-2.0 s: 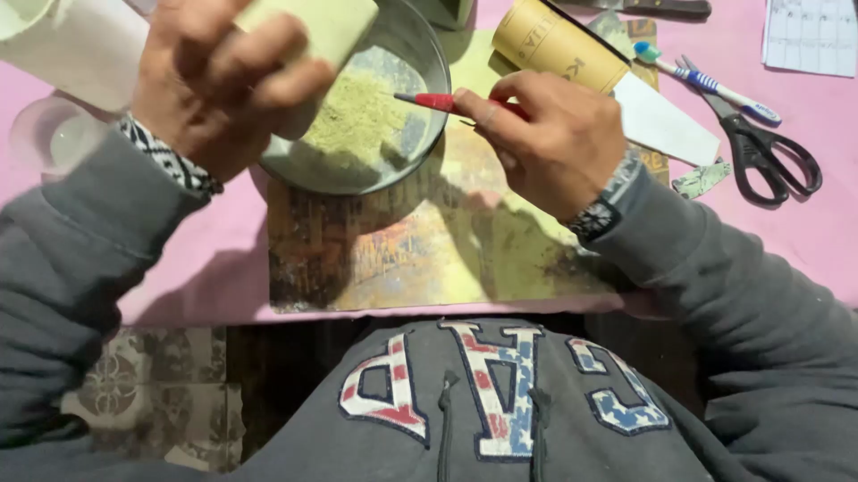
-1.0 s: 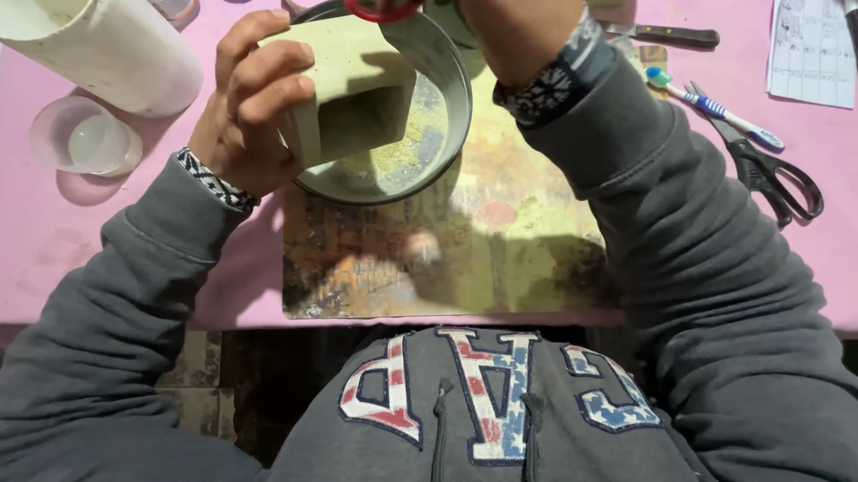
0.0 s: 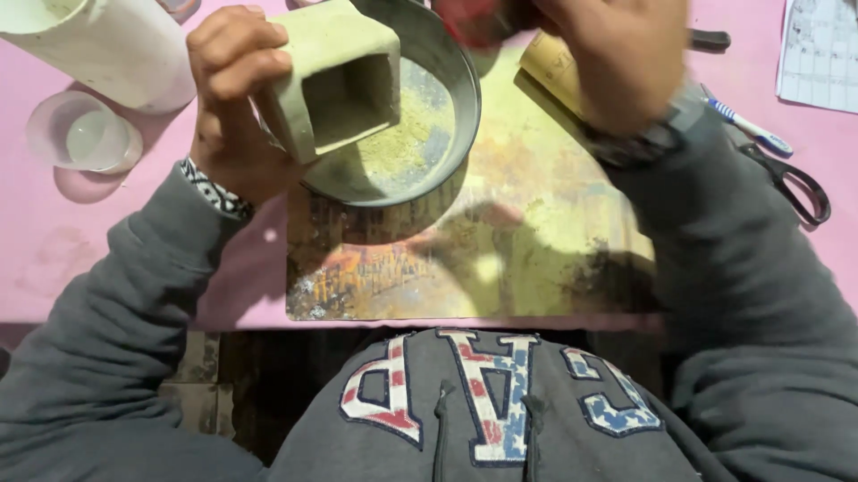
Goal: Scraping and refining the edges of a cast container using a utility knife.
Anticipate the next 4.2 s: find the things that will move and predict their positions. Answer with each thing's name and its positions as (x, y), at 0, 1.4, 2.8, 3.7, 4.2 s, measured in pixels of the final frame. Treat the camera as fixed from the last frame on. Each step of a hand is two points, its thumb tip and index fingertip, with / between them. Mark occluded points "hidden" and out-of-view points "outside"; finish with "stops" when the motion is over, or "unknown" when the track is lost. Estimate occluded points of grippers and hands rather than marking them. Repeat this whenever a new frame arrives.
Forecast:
pale green square cast container: (330, 83) (532, 226) (532, 204) stops
red and black utility knife: (485, 19) (632, 306) (575, 272) (572, 260) (559, 249)
left hand: (330, 112)/(278, 59) (502, 240)/(595, 184) (493, 206)/(594, 179) (490, 219)/(586, 175) (500, 206)/(586, 175)
right hand: outside (665, 334)/(654, 294) (588, 288)/(573, 247) (575, 276)/(567, 236) (562, 267)/(563, 232)

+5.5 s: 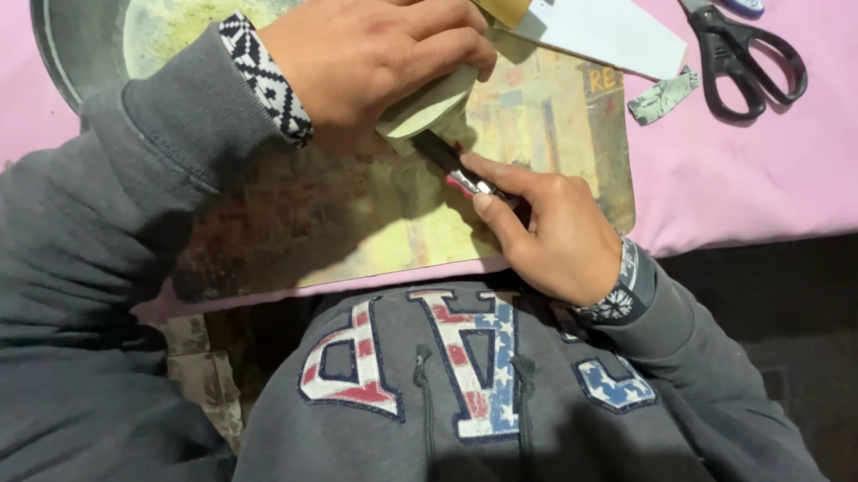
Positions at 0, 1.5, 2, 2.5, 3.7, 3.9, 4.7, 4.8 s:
pale green square cast container: (424, 104) (418, 101) (413, 89) (413, 93) (408, 85) stops
red and black utility knife: (469, 178) (457, 174) (450, 166) (451, 176) (441, 154) (445, 156) (463, 155) (440, 170)
left hand: (386, 142)/(482, 58) (381, 136)/(480, 47) (382, 138)/(474, 44) (376, 134)/(478, 44) (375, 133)/(476, 41) (369, 117)/(465, 30) (381, 123)/(476, 41) (380, 130)/(475, 38)
right hand: (475, 194)/(463, 153) (472, 191)/(462, 151) (458, 192)/(451, 153) (463, 198)/(454, 157) (446, 171)/(445, 138) (449, 174)/(447, 137) (463, 179)/(458, 134) (454, 185)/(450, 145)

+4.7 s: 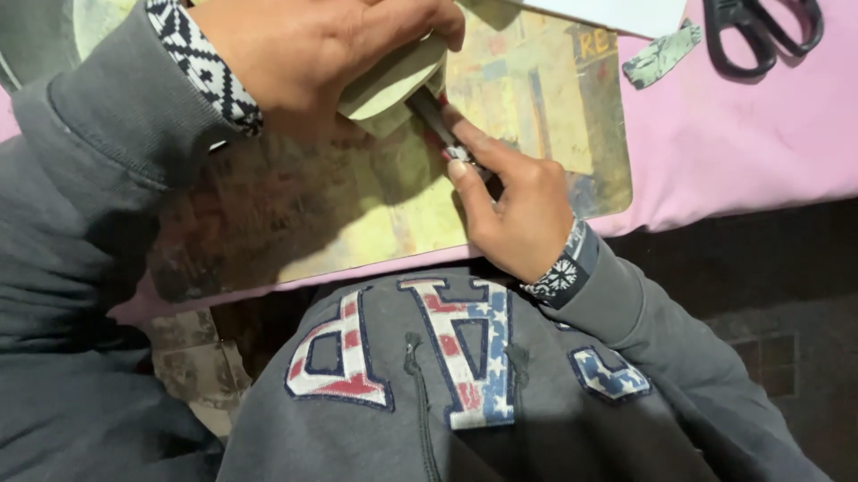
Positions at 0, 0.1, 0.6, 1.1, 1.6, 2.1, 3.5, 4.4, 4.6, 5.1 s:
pale green square cast container: (391, 83) (392, 77) (399, 87) (397, 87) (400, 77) (350, 67) (150, 81) (312, 151) (314, 152) (331, 171)
red and black utility knife: (454, 147) (431, 164) (462, 153) (451, 173) (446, 172) (535, 181) (547, 102) (598, 107) (602, 102) (456, 165)
left hand: (368, 118)/(459, 28) (367, 124)/(459, 24) (376, 127)/(459, 29) (372, 132)/(459, 31) (368, 130)/(466, 25) (316, 98)/outside (253, 169)/outside (288, 227)/(237, 99) (299, 227)/(250, 102) (356, 222)/(303, 108)
right hand: (455, 172)/(448, 125) (446, 178)/(440, 137) (461, 185)/(451, 137) (472, 198)/(458, 144) (476, 204)/(462, 148) (571, 221)/(563, 156) (567, 157)/(587, 79) (597, 153)/(618, 89) (605, 155)/(626, 101) (509, 191)/(472, 147)

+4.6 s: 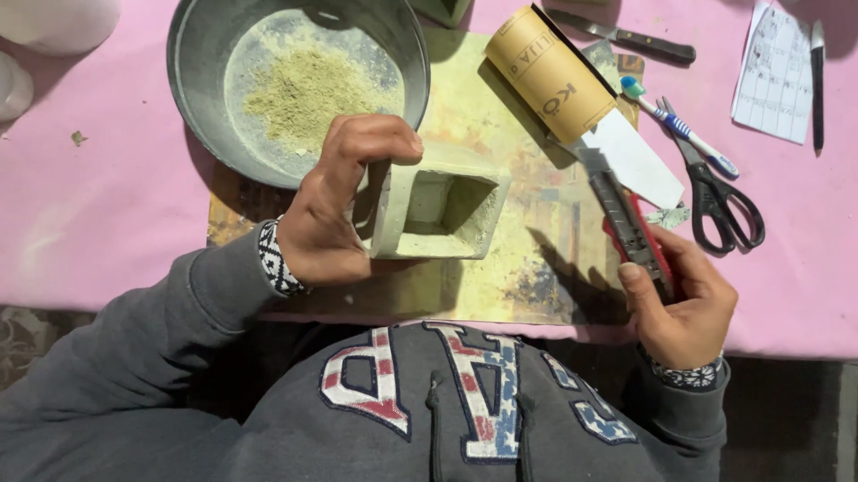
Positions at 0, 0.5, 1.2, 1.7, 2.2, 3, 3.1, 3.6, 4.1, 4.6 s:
pale green square cast container: (432, 201) (441, 220) (445, 225) (449, 223) (450, 222) (456, 224) stops
red and black utility knife: (629, 225) (529, 242) (526, 244) (513, 265) (516, 265) (520, 251) (526, 248) (519, 257) stops
left hand: (384, 256)/(410, 152) (436, 265)/(450, 169) (434, 265)/(458, 174) (445, 268)/(464, 174) (437, 262)/(466, 177) (445, 270)/(468, 184) (433, 267)/(466, 187) (436, 269)/(469, 192) (420, 269)/(462, 192) (429, 269)/(462, 192)
right hand: (626, 265)/(646, 229) (563, 273)/(552, 233) (556, 277)/(538, 237) (548, 289)/(535, 250) (552, 283)/(543, 243) (554, 295)/(534, 236) (553, 288)/(537, 232) (551, 287)/(533, 242) (555, 294)/(530, 250) (566, 298)/(524, 246)

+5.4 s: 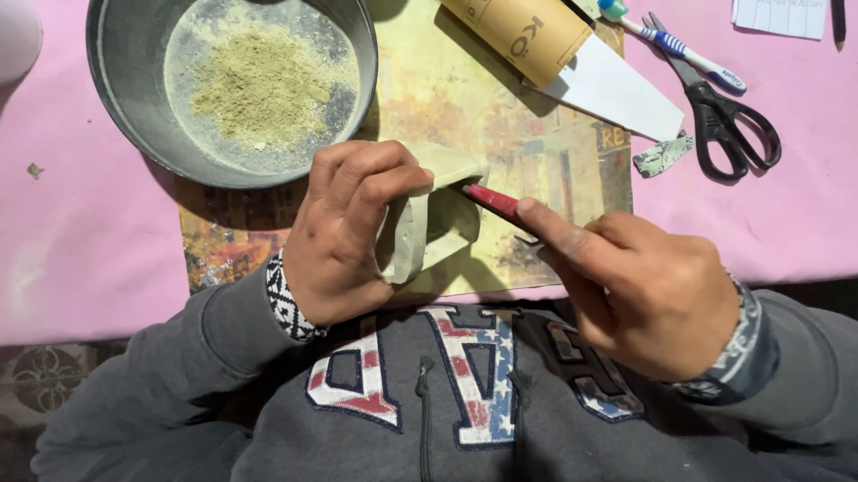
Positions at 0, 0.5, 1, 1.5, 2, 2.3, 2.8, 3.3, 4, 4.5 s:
pale green square cast container: (426, 210) (423, 209) (428, 212) (431, 211) (410, 214) (410, 204) (473, 115) (491, 117) stops
red and black utility knife: (512, 213) (509, 228) (514, 225) (514, 219) (682, 198) (685, 168) (581, 187) (586, 161) (576, 164) (560, 176)
left hand: (400, 260)/(422, 175) (403, 255)/(421, 172) (399, 258)/(424, 176) (402, 260)/(428, 178) (371, 269)/(386, 175) (394, 243)/(433, 140) (423, 158)/(531, 71) (427, 167)/(559, 70) (420, 171)/(555, 77) (420, 164)/(552, 77)
right hand: (558, 274)/(523, 211) (547, 266)/(523, 208) (547, 266)/(524, 219) (551, 267)/(526, 211) (715, 251)/(699, 191) (718, 226)/(697, 172) (612, 229)/(598, 181) (624, 207)/(590, 153) (603, 220)/(575, 164) (590, 233)/(562, 169)

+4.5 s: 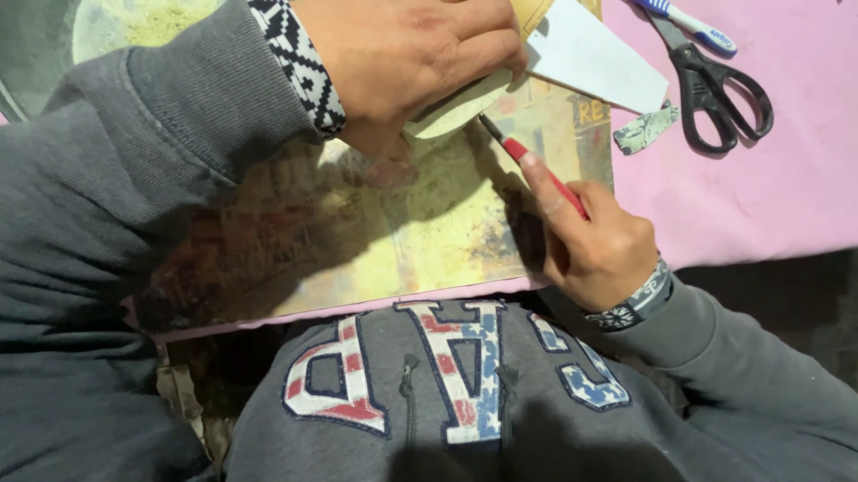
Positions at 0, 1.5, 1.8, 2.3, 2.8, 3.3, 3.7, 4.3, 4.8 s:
pale green square cast container: (453, 102) (456, 104) (455, 103) (453, 103) (437, 115) stops
red and black utility knife: (530, 163) (541, 165) (547, 156) (551, 157) (567, 140) (551, 150) (559, 145) (565, 136) (558, 146)
left hand: (385, 155)/(516, 60) (387, 163)/(523, 54) (385, 163)/(521, 60) (383, 162)/(519, 62) (383, 165)/(509, 85) (379, 159)/(501, 88) (379, 159)/(504, 87) (426, 94)/(511, 74) (373, 153)/(522, 70)
right hand: (563, 220)/(530, 156) (588, 222)/(548, 159) (593, 215)/(554, 153) (589, 212)/(554, 155) (625, 180)/(575, 139) (591, 185)/(550, 147) (594, 174)/(554, 141) (603, 157)/(561, 132) (594, 166)/(552, 139)

